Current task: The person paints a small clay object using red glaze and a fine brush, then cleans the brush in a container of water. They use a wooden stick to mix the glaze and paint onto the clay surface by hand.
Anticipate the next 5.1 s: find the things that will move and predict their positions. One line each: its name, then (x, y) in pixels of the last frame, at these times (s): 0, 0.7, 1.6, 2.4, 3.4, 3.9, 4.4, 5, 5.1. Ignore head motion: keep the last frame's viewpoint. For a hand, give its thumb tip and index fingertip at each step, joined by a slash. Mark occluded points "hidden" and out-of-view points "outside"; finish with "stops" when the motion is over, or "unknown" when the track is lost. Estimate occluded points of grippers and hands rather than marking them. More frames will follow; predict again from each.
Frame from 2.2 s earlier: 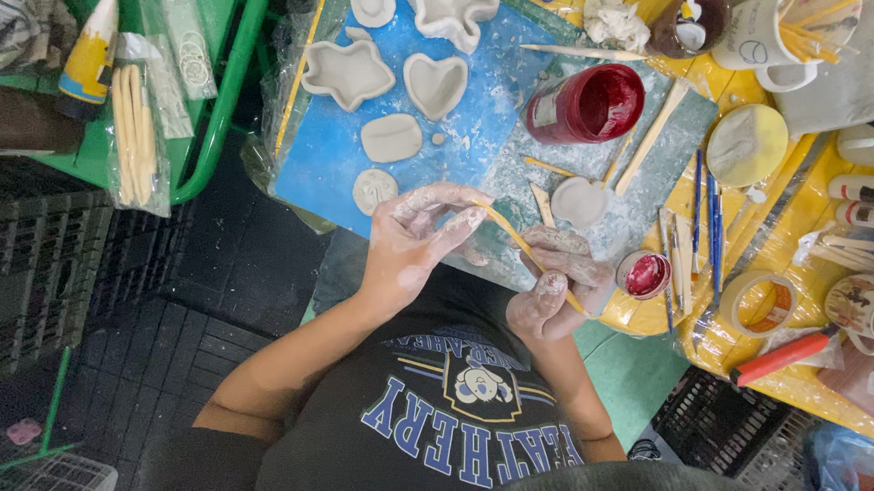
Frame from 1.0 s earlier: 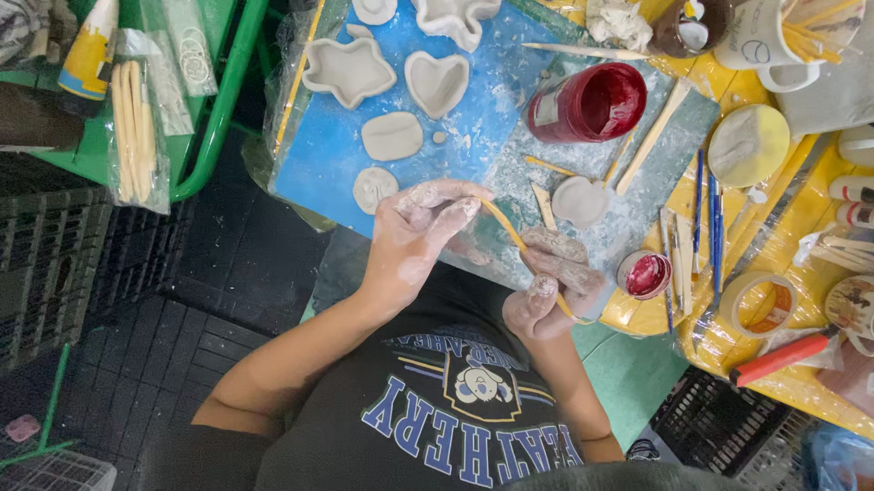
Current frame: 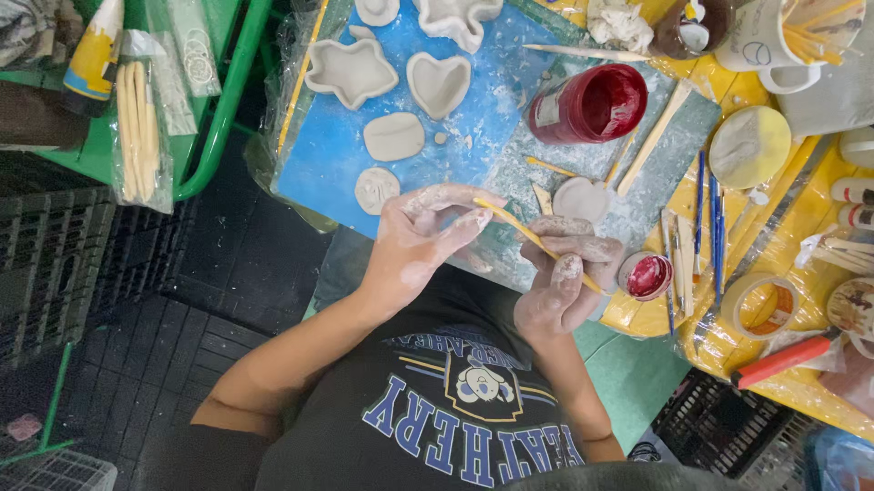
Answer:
yellow plastic sculpting tool: (538, 243) (545, 244) (552, 257) (544, 242) (526, 237) (521, 229) (519, 230) stops
left hand: (482, 221)/(497, 201) (490, 220)/(502, 204) (475, 263)/(475, 262) (471, 246)/(478, 233) (451, 230)/(463, 214) (458, 228)/(472, 212) (460, 220)/(468, 202) stops
right hand: (575, 258)/(566, 240) (585, 257)/(574, 241) (570, 246)/(551, 251) (559, 231)/(539, 235) (541, 230)/(521, 229) (559, 236)/(545, 222) (553, 239)/(534, 224) (547, 242)/(531, 228) (545, 240)/(528, 228)

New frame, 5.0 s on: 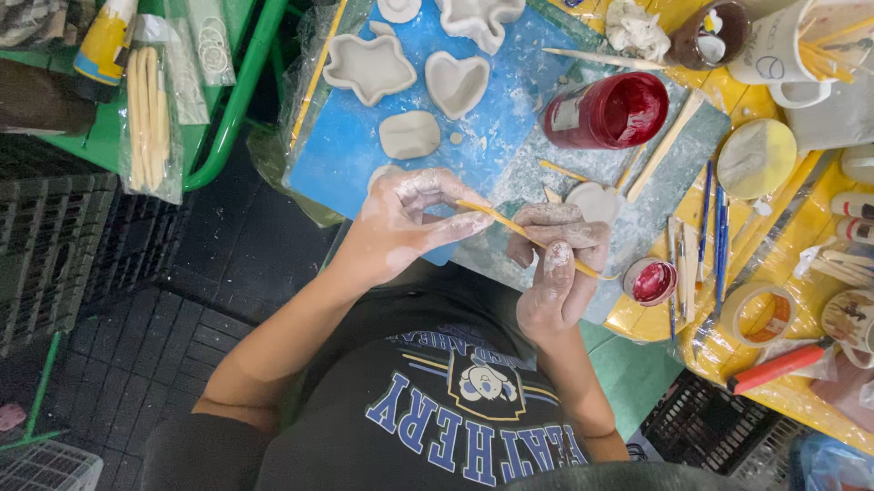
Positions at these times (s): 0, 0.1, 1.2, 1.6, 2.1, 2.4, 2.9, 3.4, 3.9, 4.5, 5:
yellow plastic sculpting tool: (531, 236) (529, 237) (536, 249) (525, 263) (576, 282) (592, 326) (696, 299) (682, 189) (671, 159) (667, 151) (658, 164)
jar of red glaze: (608, 112) (608, 112) (608, 112) (608, 112) (608, 112) (608, 112) (608, 112) (598, 162) (594, 171) stops
left hand: (479, 228)/(482, 209) (479, 229)/(482, 210) (495, 239)/(496, 233) (464, 222)/(470, 210) (497, 250)/(512, 237) (524, 282)/(534, 267) (567, 240)/(559, 227) (599, 194)/(619, 102) (592, 197)/(609, 109) (593, 203)/(610, 111) (590, 205)/(609, 112)
right hand: (563, 249)/(546, 235) (561, 247)/(543, 235) (576, 262)/(561, 245) (544, 292)/(546, 260) (616, 314)/(608, 277) (613, 358)/(606, 318) (699, 300)/(717, 310) (684, 207)/(710, 202) (652, 161)/(683, 147) (654, 152)/(677, 138) (642, 172)/(667, 146)

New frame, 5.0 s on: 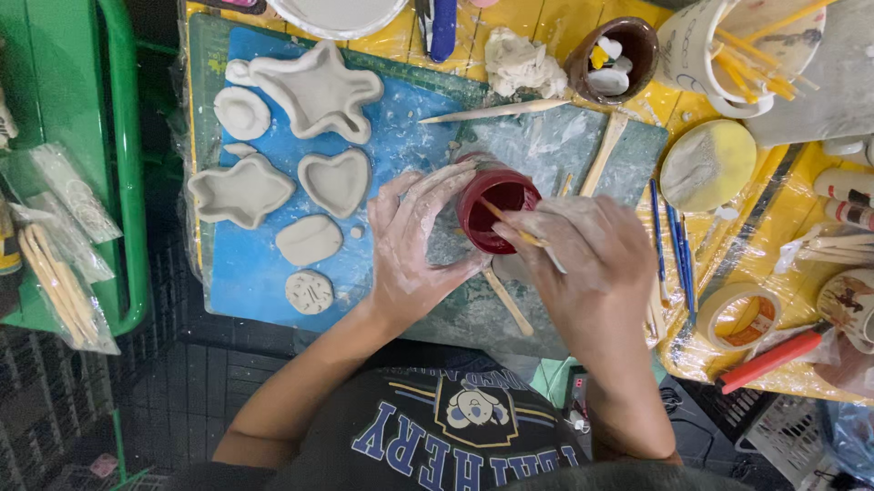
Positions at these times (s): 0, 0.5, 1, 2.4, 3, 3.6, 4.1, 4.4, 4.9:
yellow plastic sculpting tool: (519, 230) (514, 219) (506, 229) (578, 212) (622, 249) (708, 295) (688, 312) (710, 320) (684, 308)
jar of red glaze: (497, 207) (496, 205) (496, 207) (496, 213) (495, 212) (460, 195) (444, 187) (432, 193) (432, 193)
left hand: (487, 257)/(466, 175) (487, 256)/(464, 177) (489, 258)/(464, 175) (489, 265)/(463, 181) (485, 254)/(468, 180) (486, 241)/(443, 176) (483, 229)/(419, 178) (462, 273)/(393, 238) (341, 271)/(329, 297)
right hand: (510, 237)/(520, 215) (509, 227)/(524, 208) (509, 245)/(509, 219) (574, 208)/(586, 211) (661, 239)/(653, 244) (742, 306)/(745, 316) (732, 326)/(725, 335) (743, 336)/(727, 341) (716, 339)/(700, 325)

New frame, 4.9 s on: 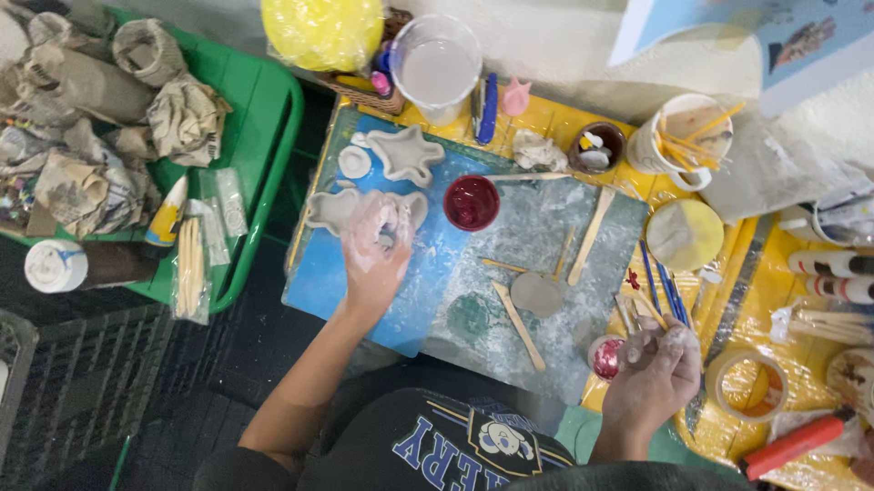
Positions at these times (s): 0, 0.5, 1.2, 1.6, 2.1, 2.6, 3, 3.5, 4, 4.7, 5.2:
yellow plastic sculpting tool: (653, 308) (575, 294) (501, 299) (535, 296) (526, 280) (542, 274) (533, 267) (537, 260) (523, 265) (524, 276) (562, 303)
left hand: (406, 213)/(396, 226) (506, 338)/(527, 307) (474, 308)/(483, 295) (470, 315)/(470, 302) (520, 298)/(523, 283) (537, 283)/(541, 278) (529, 274)/(534, 271) (535, 269)/(538, 270) (523, 273)/(525, 275) (520, 285)/(523, 281) (552, 312)/(554, 310)
right hand: (679, 333)/(667, 324) (600, 315)/(597, 326) (514, 309)/(518, 307) (541, 308)/(540, 310) (526, 311)/(528, 303) (548, 326)/(555, 321) (566, 321)/(569, 320) (565, 300)/(573, 307) (566, 314)/(575, 306) (692, 373)/(713, 365) (566, 331)/(586, 318)

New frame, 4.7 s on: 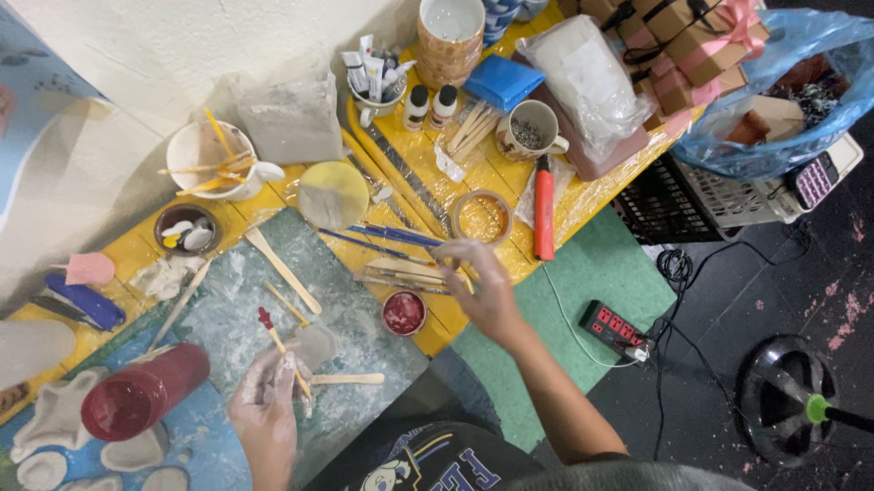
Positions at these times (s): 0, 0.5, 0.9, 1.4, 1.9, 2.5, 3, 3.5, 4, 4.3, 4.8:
yellow plastic sculpting tool: (285, 353) (318, 345) (342, 315) (329, 265) (328, 255) (330, 252) (326, 250) (328, 246) (327, 249) (330, 309) (277, 357)
left hand: (288, 364)/(292, 354) (325, 355)/(329, 347) (314, 370)/(304, 343) (266, 372)/(250, 363) (266, 370)/(233, 355) (264, 373)/(231, 359) (259, 371)/(226, 359) (258, 373)/(223, 361) (259, 371)/(230, 358) (296, 358)/(276, 336) (277, 359)/(288, 348)
right hand: (443, 269)/(441, 253) (338, 364)/(342, 334) (358, 324)/(354, 314) (338, 267)/(336, 263) (335, 257)/(330, 252) (338, 257)/(326, 248) (331, 255)/(322, 246) (337, 249)/(331, 242) (335, 252)/(324, 243) (337, 313)/(335, 301) (421, 267)/(418, 259)

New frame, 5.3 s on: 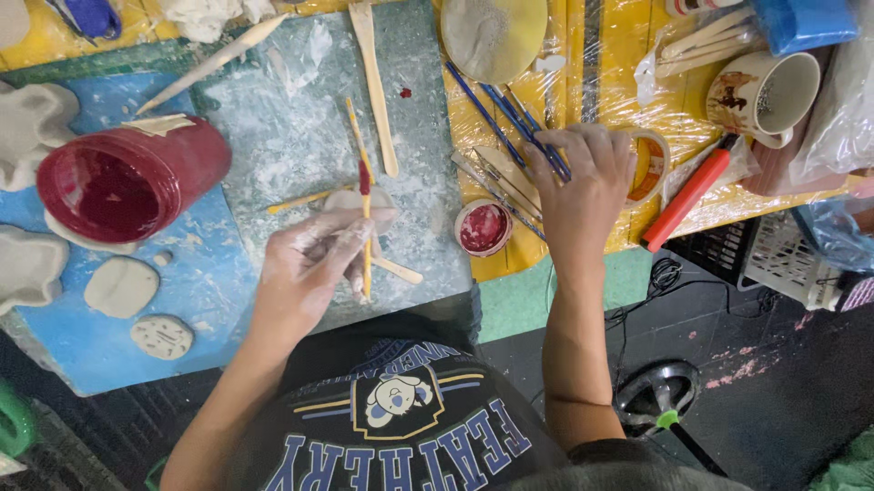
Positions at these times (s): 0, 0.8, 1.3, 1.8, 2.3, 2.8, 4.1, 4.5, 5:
yellow plastic sculpting tool: (366, 229) (366, 225) (362, 227) (364, 227) (358, 226) (356, 228) (380, 220) stops
blue-handled fine paintbrush: (533, 132) (533, 132) (533, 132) (533, 132) (533, 132) (533, 132) (499, 269) (494, 261) (498, 248)
round yellow clay-stained sponge: (493, 30) (493, 30) outside outside (473, 22) stops
left hand: (365, 230)/(382, 217) (368, 226)/(390, 216) (362, 226)/(383, 213) (364, 226)/(385, 217) (359, 226)/(377, 213) (357, 229)/(372, 219) (377, 222)/(393, 201) stops
right hand: (531, 151)/(546, 139) (547, 101)/(555, 53) (521, 107)/(514, 56) (511, 99)/(519, 29) (522, 98)/(531, 79) (535, 107)/(540, 89) (467, 247)/(483, 234) (451, 231)/(463, 219) (455, 215)/(465, 205)

